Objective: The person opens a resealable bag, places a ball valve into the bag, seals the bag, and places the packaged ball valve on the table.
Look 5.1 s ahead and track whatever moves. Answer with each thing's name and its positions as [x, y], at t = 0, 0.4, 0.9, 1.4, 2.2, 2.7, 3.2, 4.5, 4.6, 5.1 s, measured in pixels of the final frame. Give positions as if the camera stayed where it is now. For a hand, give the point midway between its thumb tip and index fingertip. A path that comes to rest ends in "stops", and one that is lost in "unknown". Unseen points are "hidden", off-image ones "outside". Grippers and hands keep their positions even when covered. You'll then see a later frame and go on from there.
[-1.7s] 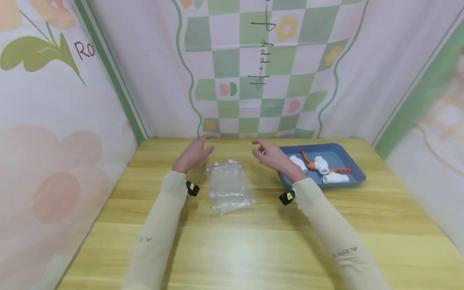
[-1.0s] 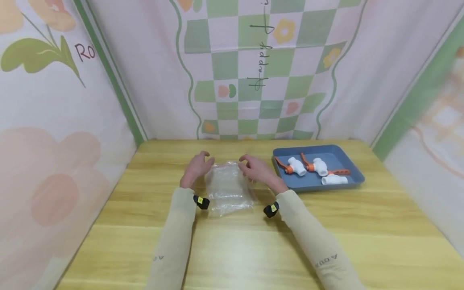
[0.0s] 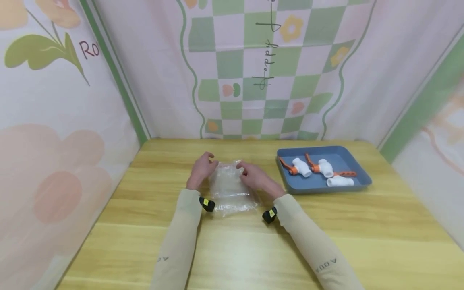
clear resealable plastic bag: [232, 186] [232, 177] [232, 165] [237, 158] [239, 161] [243, 150] [243, 145] [252, 144] stops
left hand: [225, 158] [226, 152] [226, 148] [235, 145] [251, 148] [246, 136] [260, 151] [259, 152] [261, 153] [263, 157]
right hand: [248, 171] [250, 160] [254, 150] [263, 145] [262, 159] [267, 152] [262, 153] [262, 156] stops

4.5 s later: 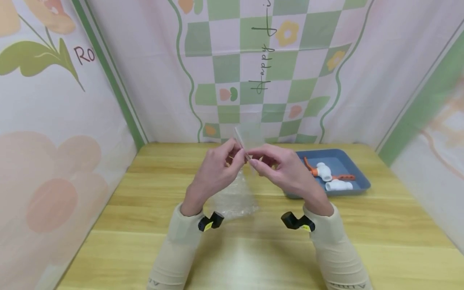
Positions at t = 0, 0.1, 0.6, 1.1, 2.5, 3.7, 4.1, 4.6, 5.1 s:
clear resealable plastic bag: [246, 148] [246, 148] [245, 148] [245, 148] [257, 165] [257, 162] [252, 157] stops
left hand: [254, 156] [255, 157] [258, 161] [262, 164] [265, 168] [261, 166] [252, 165] [249, 165] [248, 167]
right hand: [257, 161] [258, 161] [259, 163] [263, 164] [270, 164] [270, 159] [270, 157] [273, 153] [273, 151]

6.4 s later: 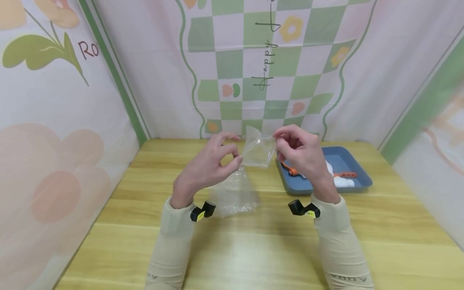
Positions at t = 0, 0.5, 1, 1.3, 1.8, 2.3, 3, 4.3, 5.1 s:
clear resealable plastic bag: [257, 149] [258, 147] [252, 152] [251, 153] stops
left hand: [247, 161] [262, 152] [266, 156] [265, 157] [265, 152] [263, 155] stops
right hand: [285, 140] [283, 138] [276, 142] [273, 142] [271, 143] [277, 140] [288, 135] [292, 161] [299, 160]

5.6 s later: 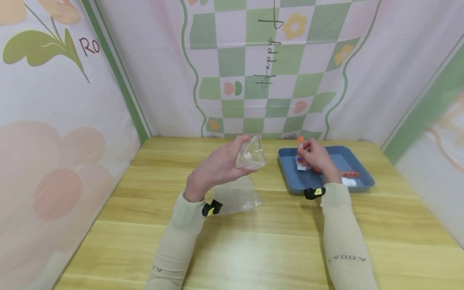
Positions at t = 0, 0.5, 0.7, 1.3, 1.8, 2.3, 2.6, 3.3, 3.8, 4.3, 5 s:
white ball valve with orange handle: [302, 158] [300, 147] [298, 144] [295, 137] [288, 138] [273, 145] [263, 148] [257, 155] [257, 155] [258, 159] [255, 168]
left hand: [263, 154] [264, 154] [264, 154] [265, 155] [266, 156] [267, 155] [268, 155] [271, 158] [272, 158] [273, 157] [274, 150]
right hand: [309, 149] [313, 136] [314, 132] [319, 122] [314, 122] [300, 130] [290, 135] [279, 146] [280, 144] [277, 147] [274, 147]

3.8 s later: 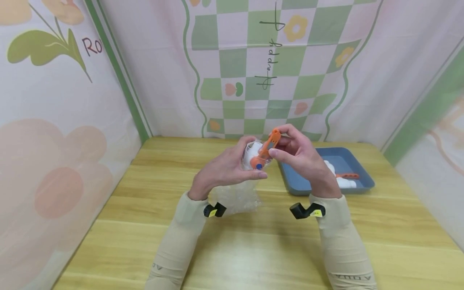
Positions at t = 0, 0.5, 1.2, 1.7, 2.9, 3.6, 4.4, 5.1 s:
clear resealable plastic bag: [255, 158] [256, 160] [255, 162] [251, 162] [259, 164] [268, 164] [258, 168] [257, 177]
white ball valve with orange handle: [258, 155] [259, 158] [255, 167] [252, 166] [266, 176] [271, 177] [249, 181] [253, 188]
left hand: [272, 158] [274, 157] [274, 150] [267, 142] [259, 138] [259, 147] [262, 150] [270, 159]
right hand: [281, 145] [277, 147] [274, 147] [277, 146] [289, 148] [299, 145] [295, 150] [276, 162]

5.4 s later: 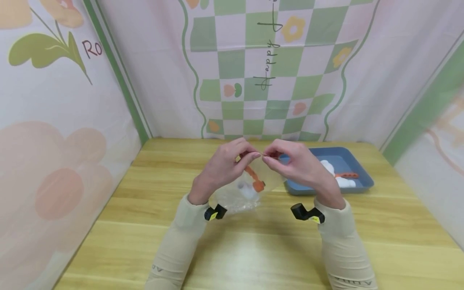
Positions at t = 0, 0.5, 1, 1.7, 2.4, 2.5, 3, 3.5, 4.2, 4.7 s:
left hand: [268, 157] [268, 159] [268, 159] [269, 162] [266, 163] [265, 162] [264, 161] [261, 160] [259, 158] [257, 157]
right hand: [273, 161] [272, 162] [271, 162] [271, 164] [271, 167] [272, 168] [272, 168] [272, 168] [274, 169] [276, 171]

